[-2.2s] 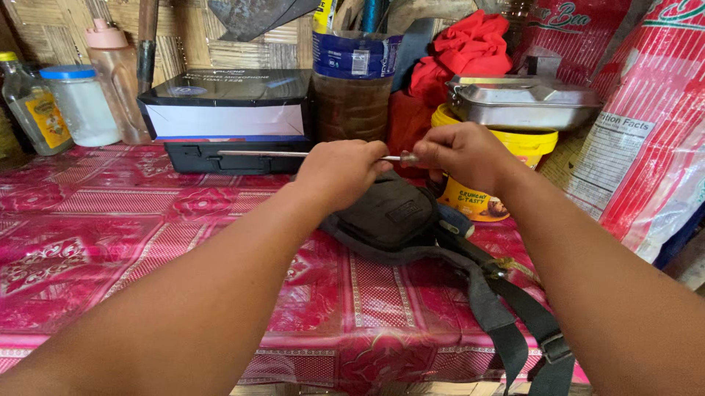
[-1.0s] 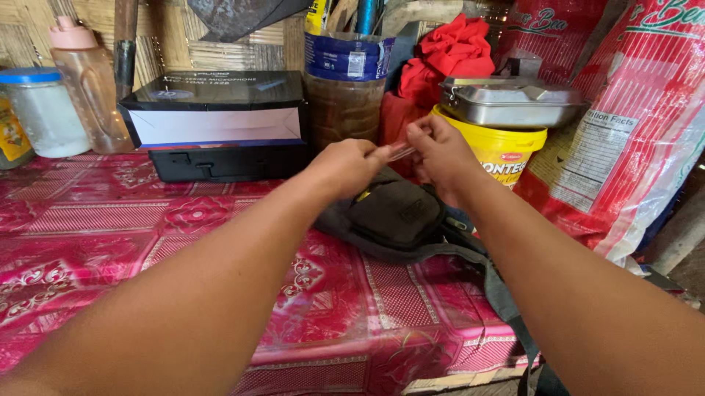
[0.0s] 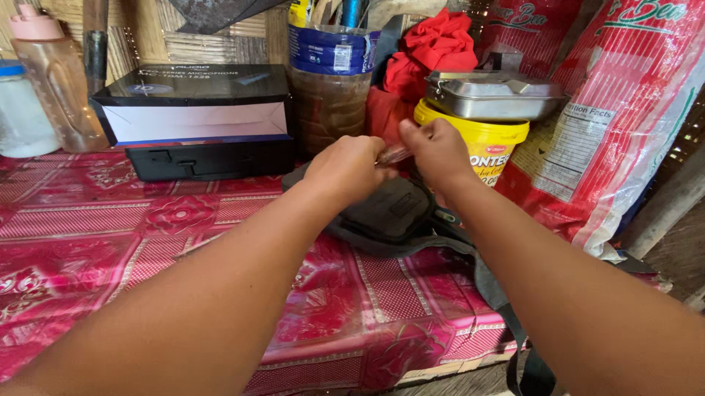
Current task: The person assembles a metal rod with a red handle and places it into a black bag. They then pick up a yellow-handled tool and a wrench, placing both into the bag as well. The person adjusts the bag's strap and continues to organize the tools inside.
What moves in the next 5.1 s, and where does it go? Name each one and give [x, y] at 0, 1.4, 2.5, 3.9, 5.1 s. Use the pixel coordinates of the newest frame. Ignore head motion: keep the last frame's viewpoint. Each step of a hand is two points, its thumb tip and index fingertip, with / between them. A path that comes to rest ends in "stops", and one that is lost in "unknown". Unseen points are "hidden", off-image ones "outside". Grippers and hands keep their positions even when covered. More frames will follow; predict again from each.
long screwdriver with red handle: [381, 162] [394, 156] [363, 170] [378, 166] [450, 148]
left hand: [398, 173]/[380, 164] [418, 159]/[396, 159] [376, 179]/[360, 169] [267, 175]/[249, 175] [412, 158]/[406, 159]
right hand: [405, 121]/[413, 137] [441, 114]/[419, 126] [375, 138]/[379, 147] [445, 145]/[447, 159] [470, 134]/[449, 144]

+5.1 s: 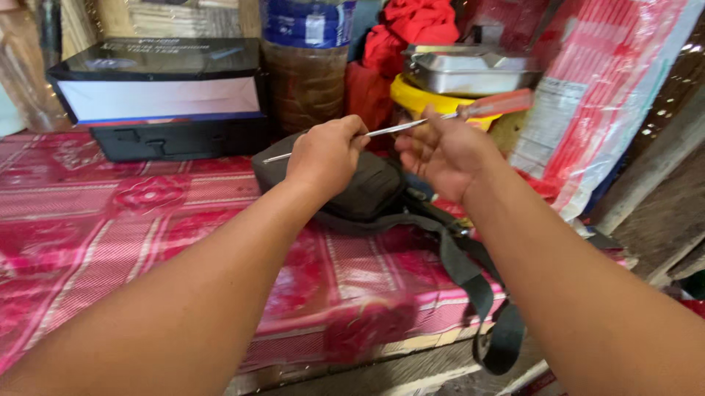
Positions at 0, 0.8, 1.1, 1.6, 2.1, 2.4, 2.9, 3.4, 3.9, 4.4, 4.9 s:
long screwdriver with red handle: [408, 125] [429, 162] [453, 164] [492, 173] [488, 181] [405, 170] [401, 169] [399, 183] [404, 187] [395, 183] [383, 185]
black sling bag with strap: [358, 189] [358, 189] [358, 189] [327, 195] [335, 192] [333, 194] [329, 193] [324, 190] [324, 187] [325, 185] [314, 185]
left hand: [368, 137]/[363, 138] [383, 156]/[378, 153] [404, 169]/[386, 130] [369, 160]/[354, 153] [365, 124]/[350, 125] [385, 134]/[374, 132] [389, 157]/[381, 155] [383, 163]/[379, 160] [385, 198]/[381, 169] [357, 168]/[344, 168] [348, 189]/[340, 163]
right hand: [427, 112]/[408, 122] [490, 182]/[485, 175] [486, 189]/[477, 186] [531, 192]/[518, 189] [520, 190]/[508, 188] [410, 179]/[411, 164] [410, 185]/[410, 169] [418, 209]/[409, 188] [416, 211]/[419, 180] [409, 205]/[424, 176] [394, 205]/[405, 174]

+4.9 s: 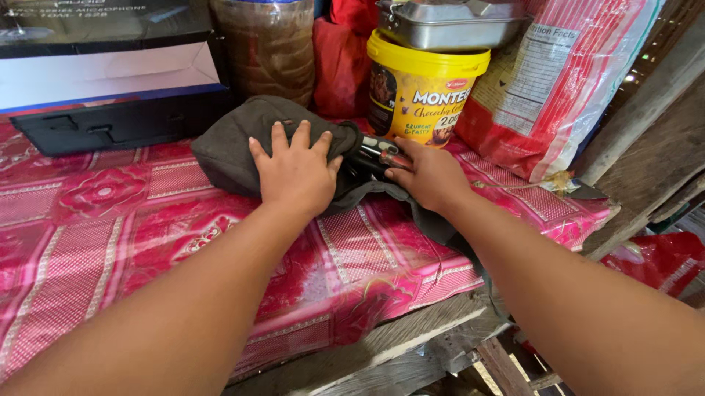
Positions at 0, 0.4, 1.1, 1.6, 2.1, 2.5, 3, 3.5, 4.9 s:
long screwdriver with red handle: [377, 154] [379, 149] [416, 161] stops
black sling bag with strap: [297, 160] [298, 154] [324, 162] stops
yellow and black handled screwdriver: hidden hidden outside outside outside outside outside outside [430, 116]
left hand: [339, 161]/[326, 133] [351, 163]/[328, 131] [559, 172]/[561, 108] [691, 258]/outside outside outside outside [678, 97]/[614, 86] [375, 136]/[350, 131]
right hand: [389, 175]/[399, 140] [401, 161]/[416, 124] [610, 172]/[636, 135] outside outside outside outside [651, 156]/[655, 124] [407, 111]/[386, 111]

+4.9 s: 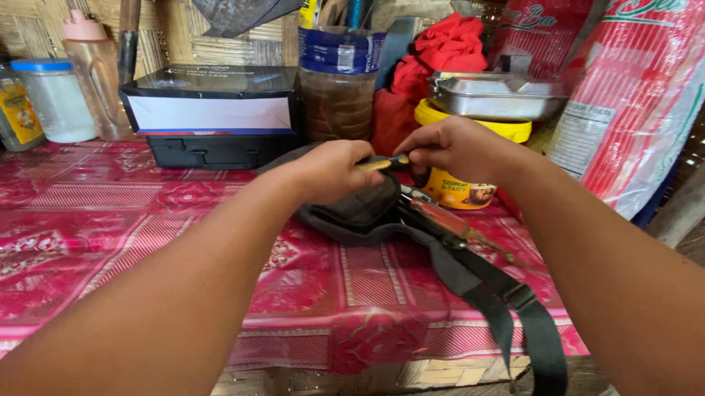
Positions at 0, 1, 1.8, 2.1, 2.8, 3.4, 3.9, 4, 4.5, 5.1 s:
yellow and black handled screwdriver: [399, 161] [357, 162] [437, 158] [474, 163] [507, 184] [508, 187] [459, 190] [461, 192] [490, 200] [517, 198]
left hand: [381, 178]/[367, 172] [365, 177]/[350, 162] [424, 173]/[418, 177] [449, 161]/[451, 165] [464, 183]/[441, 186] [463, 181]/[443, 198] [426, 196]/[404, 193] [433, 199]/[410, 198] [447, 200]/[430, 203] [469, 190]/[434, 205]
right hand: [412, 163]/[397, 161] [375, 170]/[377, 166] [481, 71]/[476, 77] [487, 62]/[463, 82] [496, 73]/[478, 77] [506, 91]/[492, 102] [478, 166]/[473, 166] [466, 166]/[457, 162] [471, 200]/[475, 193] [480, 196]/[476, 191]

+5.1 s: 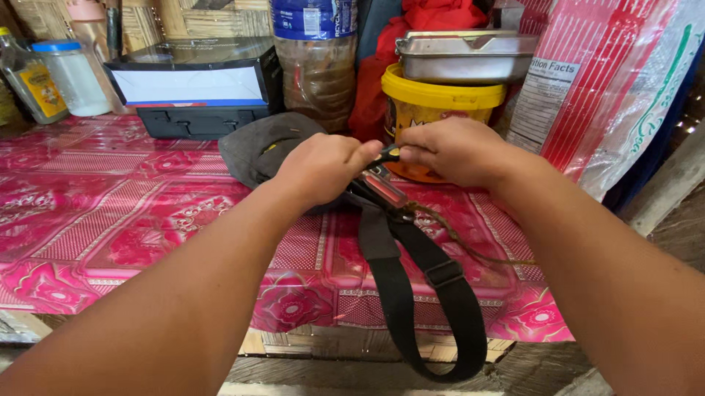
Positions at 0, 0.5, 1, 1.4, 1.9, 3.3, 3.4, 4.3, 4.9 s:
yellow and black handled screwdriver: [391, 152] [398, 146] [381, 148] [392, 151] [384, 148] [361, 139] [359, 139] [343, 129] [333, 133]
left hand: [382, 150]/[358, 167] [381, 155]/[364, 154] [371, 148]/[345, 180] [363, 163]/[370, 161] [375, 153]/[351, 160] [335, 146]/[344, 130] [330, 143]/[341, 128] [327, 128]/[323, 141] [308, 119]/[310, 141]
right hand: [404, 157]/[407, 153] [407, 149]/[408, 142] [391, 153]/[392, 142] [409, 156]/[406, 147] [397, 153]/[402, 142] [369, 139]/[357, 138] [369, 146]/[348, 138] [352, 135]/[338, 128] [339, 131]/[332, 134]

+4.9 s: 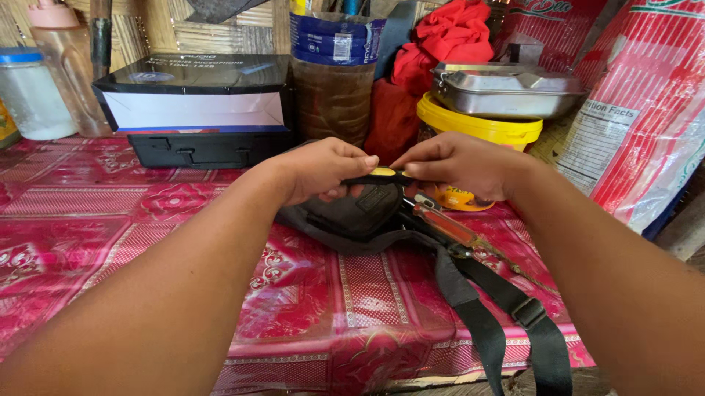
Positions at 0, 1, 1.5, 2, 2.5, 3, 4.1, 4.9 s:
yellow and black handled screwdriver: [401, 174] [385, 169] [382, 176] [379, 165] [386, 164] [396, 162] [391, 148] [368, 144]
left hand: [377, 159]/[374, 182] [367, 181]/[356, 171] [360, 183]/[358, 177] [361, 182]/[356, 180] [373, 165]/[365, 194] [384, 172]/[369, 182] [381, 153]/[373, 174] [377, 180]/[360, 170]
right hand: [408, 172]/[393, 172] [395, 170]/[383, 168] [390, 172]/[378, 176] [388, 174]/[375, 163] [394, 170]/[382, 162] [405, 170]/[388, 158] [436, 105]/[432, 102] [378, 129]/[366, 139]

